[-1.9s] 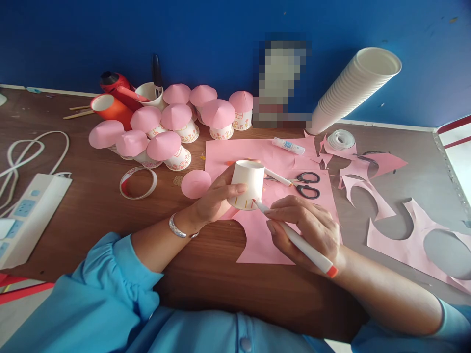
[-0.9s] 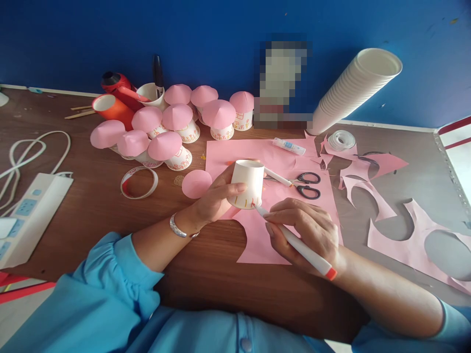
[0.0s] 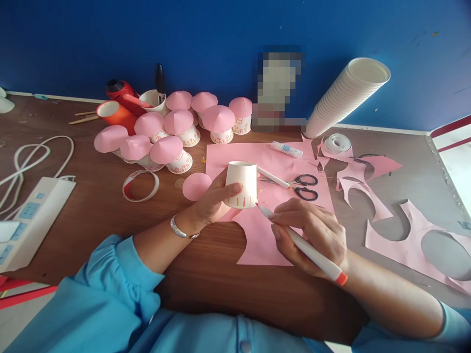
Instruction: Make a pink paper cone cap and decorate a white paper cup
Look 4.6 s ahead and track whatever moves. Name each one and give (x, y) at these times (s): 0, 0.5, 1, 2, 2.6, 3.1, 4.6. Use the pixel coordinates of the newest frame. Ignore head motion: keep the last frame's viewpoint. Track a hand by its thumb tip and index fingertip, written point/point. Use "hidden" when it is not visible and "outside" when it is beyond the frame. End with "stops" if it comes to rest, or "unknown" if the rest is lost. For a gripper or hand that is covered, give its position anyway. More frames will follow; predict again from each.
white marker with red end: (302, 244) (298, 239) (293, 238) (292, 239) (292, 244) (290, 246) (293, 241)

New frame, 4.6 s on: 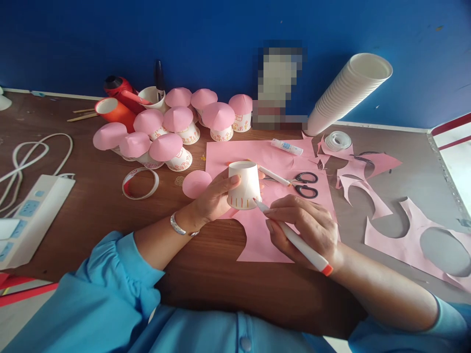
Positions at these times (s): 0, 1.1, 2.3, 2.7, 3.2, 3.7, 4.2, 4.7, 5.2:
white marker with red end: (293, 237) (291, 239) (286, 242) (293, 238) (291, 237) (290, 236) (290, 239) (288, 243) (284, 246)
right hand: (271, 216)/(266, 220) (270, 217)/(264, 222) (264, 222)/(261, 227) (271, 217)/(266, 222) (271, 216)/(266, 219) (269, 215)/(263, 218) (268, 216)/(263, 220) (267, 220)/(262, 226) (263, 226)/(257, 231)

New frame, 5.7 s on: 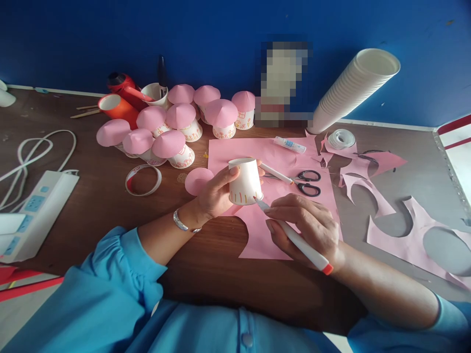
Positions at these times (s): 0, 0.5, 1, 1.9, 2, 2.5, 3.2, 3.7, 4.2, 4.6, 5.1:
white marker with red end: (293, 235) (293, 238) (291, 235) (290, 233) (290, 234) (290, 238) (286, 241) (286, 245) (291, 237) (290, 236) (288, 234)
left hand: (239, 166)/(259, 161) (239, 166)/(258, 164) (242, 166)/(261, 166) (242, 168)/(261, 166) (242, 168)/(261, 166) (242, 168)/(261, 167) (242, 169)/(256, 166) (243, 172)/(256, 169) (241, 166)/(259, 167) (242, 168)/(261, 171) (242, 169)/(259, 168)
right hand: (271, 217)/(267, 218) (270, 217)/(267, 219) (270, 215)/(266, 217) (269, 213)/(265, 217) (269, 213)/(265, 217) (268, 214)/(264, 221) (265, 219)/(261, 226) (264, 224)/(260, 228) (270, 216)/(266, 219) (268, 216)/(265, 218) (267, 214)/(264, 218)

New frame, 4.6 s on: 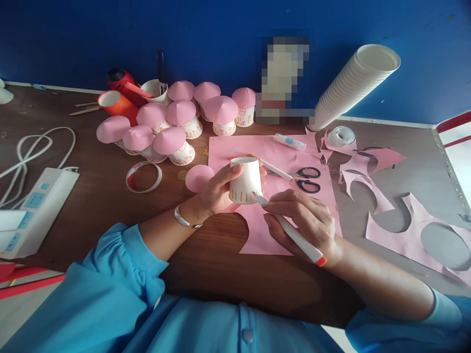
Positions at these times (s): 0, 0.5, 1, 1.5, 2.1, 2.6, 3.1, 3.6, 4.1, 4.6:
white marker with red end: (290, 229) (288, 228) (288, 231) (288, 235) (283, 239) (284, 238) (291, 232) (288, 231) stops
left hand: (243, 163)/(261, 167) (242, 164)/(260, 164) (242, 164)/(262, 167) (242, 162)/(262, 167) (246, 175)/(257, 172) (244, 169)/(259, 164) (239, 161)/(260, 162) stops
right hand: (268, 210)/(265, 213) (267, 209)/(265, 213) (266, 211)/(263, 215) (266, 214)/(264, 221) (262, 219)/(260, 225) (264, 220)/(260, 224) (271, 212)/(265, 216) (266, 210)/(264, 214) stops

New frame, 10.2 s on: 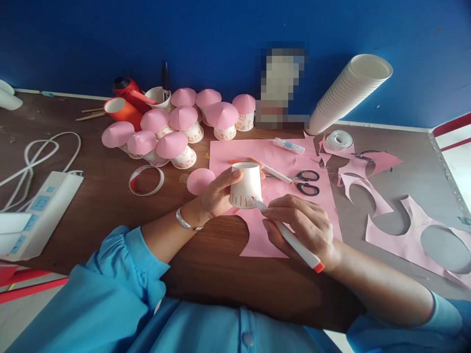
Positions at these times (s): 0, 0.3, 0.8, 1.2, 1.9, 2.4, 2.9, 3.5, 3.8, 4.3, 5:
white marker with red end: (288, 234) (287, 234) (287, 237) (286, 241) (283, 243) (290, 237) (288, 234) (288, 233) (287, 234) (287, 236) (287, 239)
left hand: (242, 169)/(261, 168) (243, 170)/(262, 167) (243, 169)/(262, 168) (241, 169)/(262, 170) (247, 179)/(257, 178) (243, 166)/(260, 167) (243, 169)/(259, 168) (245, 171)/(261, 169) (246, 170)/(262, 170) stops
right hand: (268, 216)/(264, 217) (267, 215)/(263, 217) (266, 217)/(262, 222) (265, 219)/(263, 226) (261, 223)/(259, 229) (270, 217)/(265, 221) (269, 215)/(265, 217) (268, 213)/(265, 217) (268, 214)/(263, 218) (267, 215)/(263, 219) (265, 218)/(263, 223)

